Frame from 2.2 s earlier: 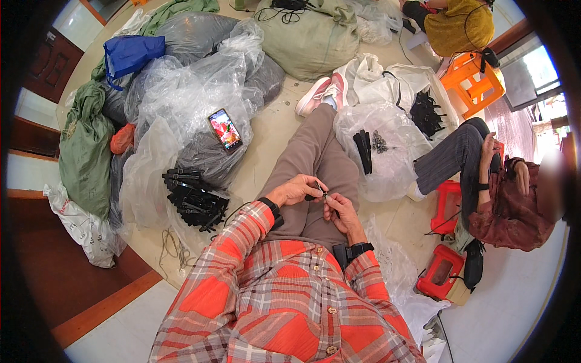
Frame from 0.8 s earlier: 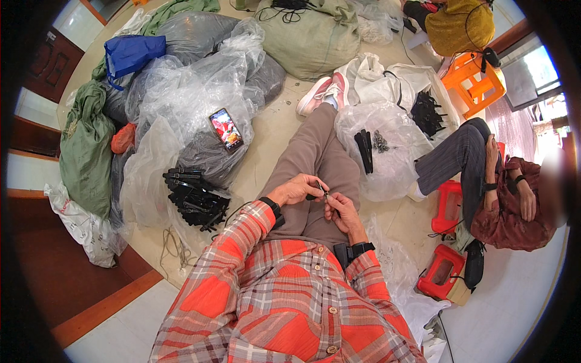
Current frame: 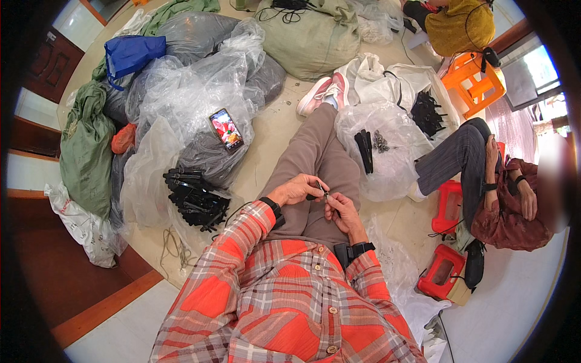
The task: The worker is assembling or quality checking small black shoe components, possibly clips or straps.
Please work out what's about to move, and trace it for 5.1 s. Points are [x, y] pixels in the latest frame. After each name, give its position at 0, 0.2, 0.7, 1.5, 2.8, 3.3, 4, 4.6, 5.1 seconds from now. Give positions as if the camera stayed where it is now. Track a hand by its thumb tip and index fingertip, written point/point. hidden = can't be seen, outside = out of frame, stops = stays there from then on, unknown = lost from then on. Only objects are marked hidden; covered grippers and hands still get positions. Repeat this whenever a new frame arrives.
black strap with metal buckle: [324, 191] [324, 191] [324, 192] [324, 193] [324, 192] [324, 192] [324, 192] [324, 192] [331, 177]

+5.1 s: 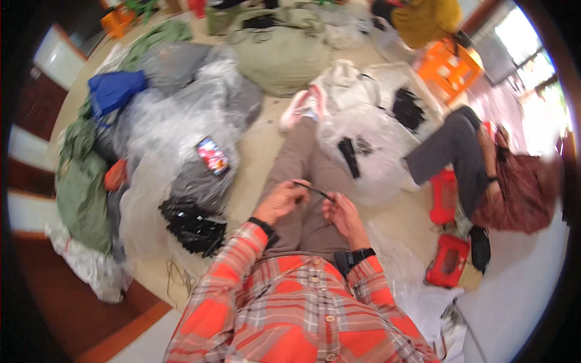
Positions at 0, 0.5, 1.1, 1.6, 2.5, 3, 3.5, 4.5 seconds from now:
black strap with metal buckle: [314, 189] [335, 158] [299, 184] [299, 189] [304, 187] stops
left hand: [299, 191]/[303, 185] [310, 159]/[314, 152] [291, 176]/[294, 170] [285, 188]/[288, 181] [265, 205]/[269, 199] [293, 186]/[298, 181] stops
right hand: [334, 195]/[328, 194] [354, 174]/[352, 163] [320, 201]/[317, 200] [313, 205]/[312, 207] [258, 204]/[254, 187] [225, 222]/[218, 196] [244, 211]/[239, 185] outside

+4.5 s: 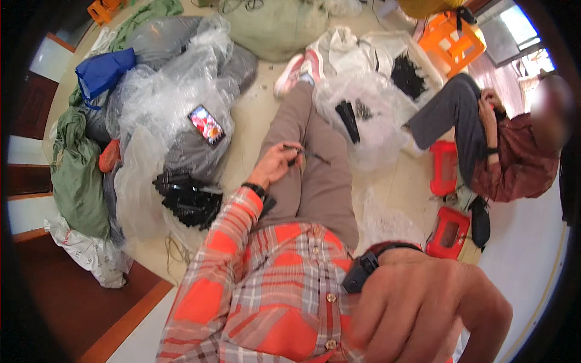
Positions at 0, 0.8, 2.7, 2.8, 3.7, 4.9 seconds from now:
black strap with metal buckle: [307, 152] [300, 156] [306, 156] [306, 155] [304, 157] [305, 182]
left hand: [292, 153]/[297, 148] [291, 154]/[295, 148] [294, 154]/[299, 148] [294, 154]/[299, 148] [294, 156]/[298, 150] [303, 191]/[307, 181]
right hand: outside [279, 192]/[280, 185] [315, 175]/[318, 171] [315, 175]/[318, 172] [316, 181]/[314, 182] [316, 188]/[314, 192]

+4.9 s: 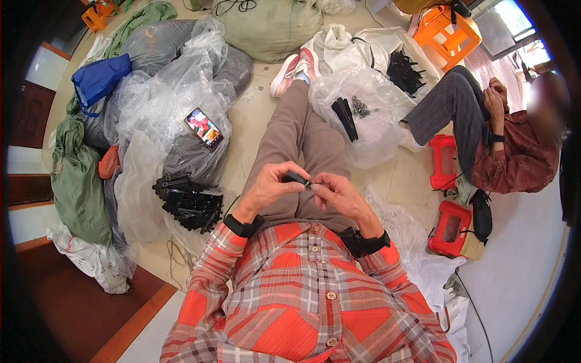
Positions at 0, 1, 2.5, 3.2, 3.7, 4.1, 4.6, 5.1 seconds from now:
black strap with metal buckle: [303, 181] [297, 235] [298, 250] [297, 252] [299, 251] [299, 244] stops
left hand: [301, 189]/[305, 179] [300, 242]/[303, 231] [301, 261]/[304, 246] [301, 263]/[305, 250] [304, 262]/[307, 248] [303, 253]/[307, 241] stops
right hand: [314, 187]/[312, 190] [311, 243]/[307, 246] [313, 254]/[308, 257] [312, 256]/[309, 259] [316, 255]/[309, 258] [314, 250]/[309, 253] stops

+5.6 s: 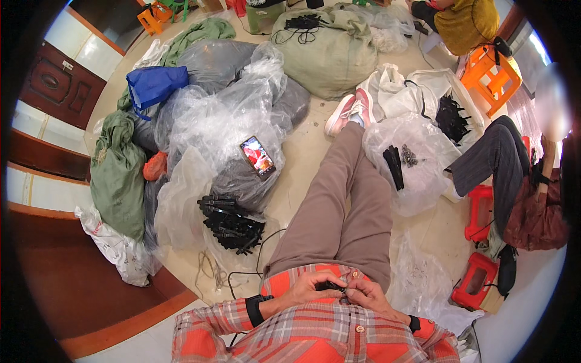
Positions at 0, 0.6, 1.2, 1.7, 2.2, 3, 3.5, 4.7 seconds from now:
black strap with metal buckle: [336, 287] [333, 286] [335, 286] [334, 275] [335, 278] [338, 281] [340, 275] [347, 255]
left hand: [337, 295]/[344, 285] [335, 294]/[342, 284] [336, 294]/[343, 283] [338, 284]/[342, 273] [340, 286]/[342, 275] [340, 289]/[345, 279] [342, 284]/[346, 274] [351, 267]/[354, 253]
right hand: [348, 291]/[343, 293] [347, 291]/[341, 294] [346, 290]/[343, 294] [348, 281]/[343, 285] [348, 283]/[345, 288] [350, 285]/[347, 287] [352, 281]/[346, 283] [361, 260]/[355, 261]

